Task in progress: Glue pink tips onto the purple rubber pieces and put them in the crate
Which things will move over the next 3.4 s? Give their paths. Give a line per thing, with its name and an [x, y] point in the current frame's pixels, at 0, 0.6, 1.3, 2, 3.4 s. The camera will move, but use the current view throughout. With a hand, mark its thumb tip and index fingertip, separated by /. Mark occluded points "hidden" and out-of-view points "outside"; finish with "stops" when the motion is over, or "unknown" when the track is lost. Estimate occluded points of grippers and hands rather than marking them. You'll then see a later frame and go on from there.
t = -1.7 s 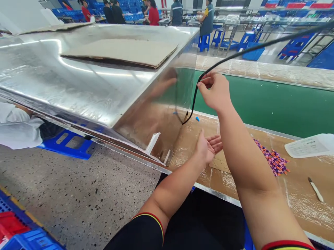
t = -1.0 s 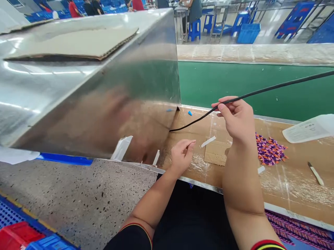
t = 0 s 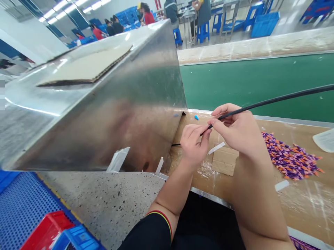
black cable: [220, 118] [217, 118] [226, 120] [227, 108] [228, 102]
left hand: [209, 129]/[210, 128] [206, 127]/[208, 125] [208, 135]/[209, 133] [203, 135]/[200, 129] [195, 142]/[191, 136]
right hand: [205, 120]/[212, 118] [210, 120]/[210, 123] [219, 124]/[220, 123] [217, 108]/[221, 113] [221, 102]/[219, 104]

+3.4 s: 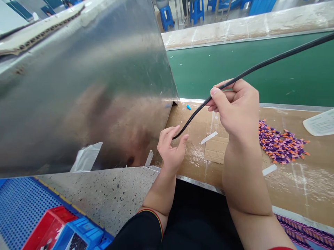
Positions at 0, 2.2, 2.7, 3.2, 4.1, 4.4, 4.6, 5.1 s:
black cable: [220, 88] [230, 119] stops
purple rubber piece: hidden hidden hidden [302, 152] [248, 147] stops
pink tip: hidden hidden hidden [170, 195] [221, 154] [221, 154] stops
right hand: [210, 88]/[209, 90] [306, 152]/[299, 143] [308, 151]/[301, 143] [305, 154]/[307, 151] [252, 148]/[248, 148] [250, 148]/[246, 147] [248, 148]/[244, 146] [251, 148]/[248, 147]

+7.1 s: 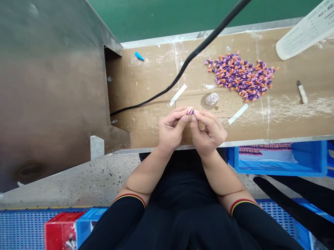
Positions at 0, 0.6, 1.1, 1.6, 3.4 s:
purple rubber piece: [192, 112] [195, 114] [192, 119] [194, 119] [210, 130]
pink tip: [189, 110] [193, 111] [190, 117] [192, 116] [208, 129]
left hand: [189, 117]/[191, 112] [192, 118]/[193, 113] [189, 120]/[188, 119] [192, 120]/[189, 118] unknown
right hand: [193, 116]/[192, 115] [197, 116]/[195, 116] [192, 123]/[193, 124] [193, 122]/[193, 125] [209, 130]/[207, 130]

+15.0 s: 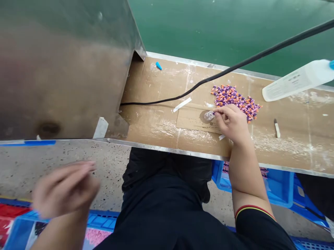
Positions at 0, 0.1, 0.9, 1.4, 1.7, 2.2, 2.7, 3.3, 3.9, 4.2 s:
purple rubber piece: [214, 112] [214, 113] [211, 114] [203, 125] [189, 130] [186, 131] [184, 129] [184, 130] [187, 130] [186, 131]
pink tip: hidden [136, 158] [181, 126] [180, 127] [181, 129] [181, 126] [182, 127] [183, 127] [186, 128] [185, 129]
left hand: [110, 163]/[109, 158] [122, 159]/[126, 156] [183, 127]/[185, 122] [178, 126]/[183, 119] [181, 129]/[185, 126] [178, 127]/[180, 126] [179, 129]/[181, 127] [182, 130]/[184, 130] [184, 133]/[188, 130] [184, 132]/[187, 130]
right hand: [215, 114]/[212, 115] [214, 113]/[211, 115] [213, 114]/[210, 116] [206, 125]/[204, 123] [188, 133]/[188, 129] [187, 134]/[185, 131] [185, 132]/[182, 130] [184, 132]/[183, 130] [186, 132]/[186, 130] [187, 133]/[186, 132]

